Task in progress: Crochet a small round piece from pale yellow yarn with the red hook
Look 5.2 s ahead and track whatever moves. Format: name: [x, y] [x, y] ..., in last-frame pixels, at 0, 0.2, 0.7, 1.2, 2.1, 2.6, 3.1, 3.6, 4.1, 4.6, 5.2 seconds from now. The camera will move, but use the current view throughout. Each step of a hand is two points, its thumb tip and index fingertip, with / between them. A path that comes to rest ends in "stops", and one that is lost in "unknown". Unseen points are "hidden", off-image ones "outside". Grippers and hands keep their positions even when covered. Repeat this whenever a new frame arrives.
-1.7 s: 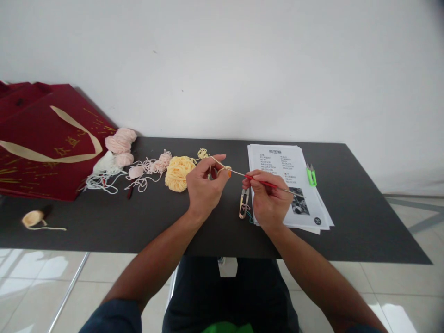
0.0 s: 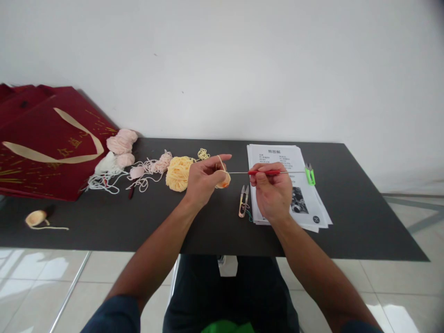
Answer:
red crochet hook: [264, 173] [263, 172] [253, 169] [245, 185] [263, 174] [261, 175] [256, 170] [251, 169] [256, 169] [261, 173] [255, 184]
small pale yellow crochet piece: [223, 180] [224, 181] [227, 176] [228, 171] [221, 180] [216, 182] [224, 175] [224, 175] [227, 175] [226, 175] [225, 171]
left hand: [227, 175]/[231, 157] [228, 176]/[232, 161] [231, 168]/[230, 159] [230, 164]/[224, 152] [229, 174]/[232, 158] [222, 181]/[231, 174] [233, 174]/[234, 167] [232, 170]/[231, 157] [231, 170]/[230, 158] [231, 169]/[228, 159] [224, 167]/[222, 158]
right hand: [255, 172]/[262, 171] [256, 170]/[262, 171] [249, 167]/[251, 167] [236, 186]/[236, 179] [254, 174]/[260, 173] [254, 174]/[259, 173] [254, 168]/[257, 168] [249, 167]/[248, 168] [252, 168]/[254, 167] [254, 172]/[259, 172] [245, 182]/[246, 180]

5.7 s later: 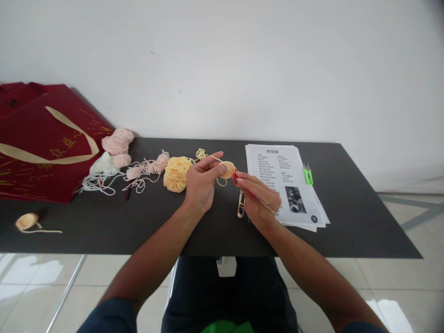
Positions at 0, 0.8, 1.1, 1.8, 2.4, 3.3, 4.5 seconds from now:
red crochet hook: [246, 187] [261, 182] [266, 174] [258, 169] [251, 178] [254, 168] [255, 158]
small pale yellow crochet piece: [228, 170] [224, 178] [224, 181] [230, 178] [228, 175] [227, 173] [224, 169]
left hand: [228, 167]/[223, 154] [227, 172]/[228, 162] [228, 175]/[232, 165] [233, 174]/[231, 165] [230, 167]/[227, 154] [231, 164]/[232, 160] [230, 163]/[229, 151]
right hand: [237, 188]/[238, 182] [250, 179]/[253, 180] [257, 173]/[264, 173] [255, 168]/[257, 168] [244, 178]/[245, 171] [250, 170]/[250, 165] [250, 156]/[254, 158]

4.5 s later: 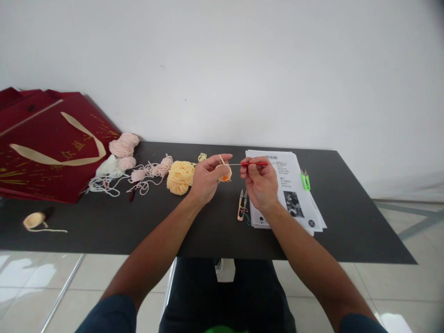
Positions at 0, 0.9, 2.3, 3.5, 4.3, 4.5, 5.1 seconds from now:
red crochet hook: [254, 164] [257, 167] [248, 165] [258, 167] [255, 172] [250, 178] [248, 173]
small pale yellow crochet piece: [225, 173] [214, 178] [226, 173] [225, 173] [222, 171] [221, 170] [219, 168]
left hand: [231, 168]/[230, 157] [222, 174]/[229, 168] [229, 167]/[228, 155] [228, 168]/[225, 153] [224, 165]/[221, 154] [223, 165]/[220, 154] [220, 163]/[217, 154]
right hand: [250, 162]/[253, 163] [251, 167]/[254, 167] [245, 163]/[245, 163] [252, 165]/[256, 166] [247, 170]/[250, 169] [242, 177]/[243, 175] [241, 172]/[241, 168]

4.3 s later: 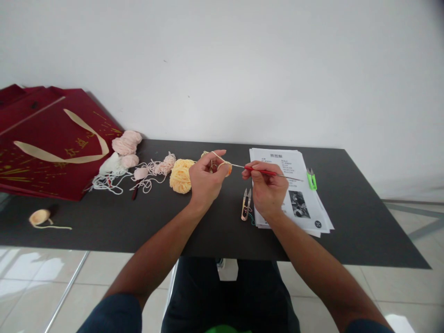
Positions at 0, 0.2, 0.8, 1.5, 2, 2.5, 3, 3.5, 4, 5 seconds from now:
red crochet hook: [262, 171] [256, 177] [254, 171] [246, 180] [260, 168] [262, 167] [255, 179] [259, 163] [252, 164] [249, 176]
small pale yellow crochet piece: [226, 169] [225, 168] [223, 166] [228, 163] [229, 172] [223, 172] [219, 176] [227, 172] [228, 170] [229, 168]
left hand: [228, 164]/[225, 152] [227, 163]/[224, 152] [224, 161]/[221, 152] [227, 159]/[224, 148] [232, 169]/[230, 153] [227, 168]/[229, 157] [224, 172]/[229, 161] [232, 168]/[231, 159] [232, 166]/[230, 156] [231, 161]/[228, 150]
right hand: [253, 169]/[256, 167] [248, 175]/[249, 174] [246, 170]/[247, 166] [239, 180]/[238, 173] [251, 167]/[252, 167] [252, 166]/[257, 165] [248, 176]/[246, 178] [253, 161]/[255, 162] [246, 165]/[248, 163] [239, 176]/[240, 169]

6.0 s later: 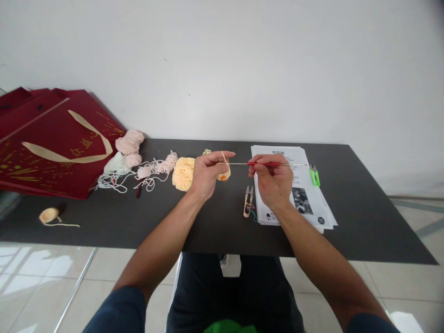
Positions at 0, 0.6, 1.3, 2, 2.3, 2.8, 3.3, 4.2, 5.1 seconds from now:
red crochet hook: [264, 164] [264, 164] [255, 161] [254, 162] [254, 162] [260, 162] [268, 163] [253, 178] [258, 163]
small pale yellow crochet piece: [223, 172] [217, 175] [231, 169] [234, 172] [235, 171] [234, 170] [232, 169] [228, 164] [227, 165]
left hand: [230, 168]/[234, 155] [223, 173]/[232, 168] [238, 166]/[238, 159] [240, 166]/[238, 157] [239, 166]/[231, 145] [236, 166]/[229, 146] [234, 164]/[227, 146] [226, 159]/[218, 149] [226, 160]/[220, 152]
right hand: [255, 164]/[260, 163] [257, 164]/[261, 163] [253, 158]/[252, 160] [251, 159]/[250, 162] [251, 159]/[250, 161] [254, 160]/[258, 162] [259, 161]/[264, 162] [244, 178]/[242, 173] [250, 161]/[250, 161]

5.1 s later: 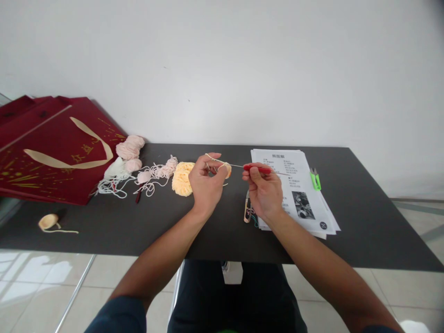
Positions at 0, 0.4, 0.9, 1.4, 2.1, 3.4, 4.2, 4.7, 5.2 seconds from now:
red crochet hook: [257, 168] [247, 186] [252, 178] [262, 173] [264, 166] [254, 172] [267, 167] [265, 170] [254, 167]
small pale yellow crochet piece: [226, 170] [227, 168] [231, 168] [229, 176] [229, 177] [230, 174] [227, 176] [218, 178] [229, 174]
left hand: [226, 165]/[220, 157] [225, 163]/[217, 154] [230, 164]/[223, 150] [232, 169]/[225, 150] [233, 173]/[233, 159] [234, 165]/[229, 149] [233, 171]/[230, 149] [225, 175]/[234, 157] [238, 171]/[236, 159]
right hand: [250, 166]/[250, 166] [241, 186]/[236, 180] [242, 177]/[243, 172] [251, 172]/[255, 172] [257, 165]/[263, 165] [246, 172]/[247, 167] [258, 166]/[265, 165] [258, 169]/[262, 168] [251, 166]/[251, 165]

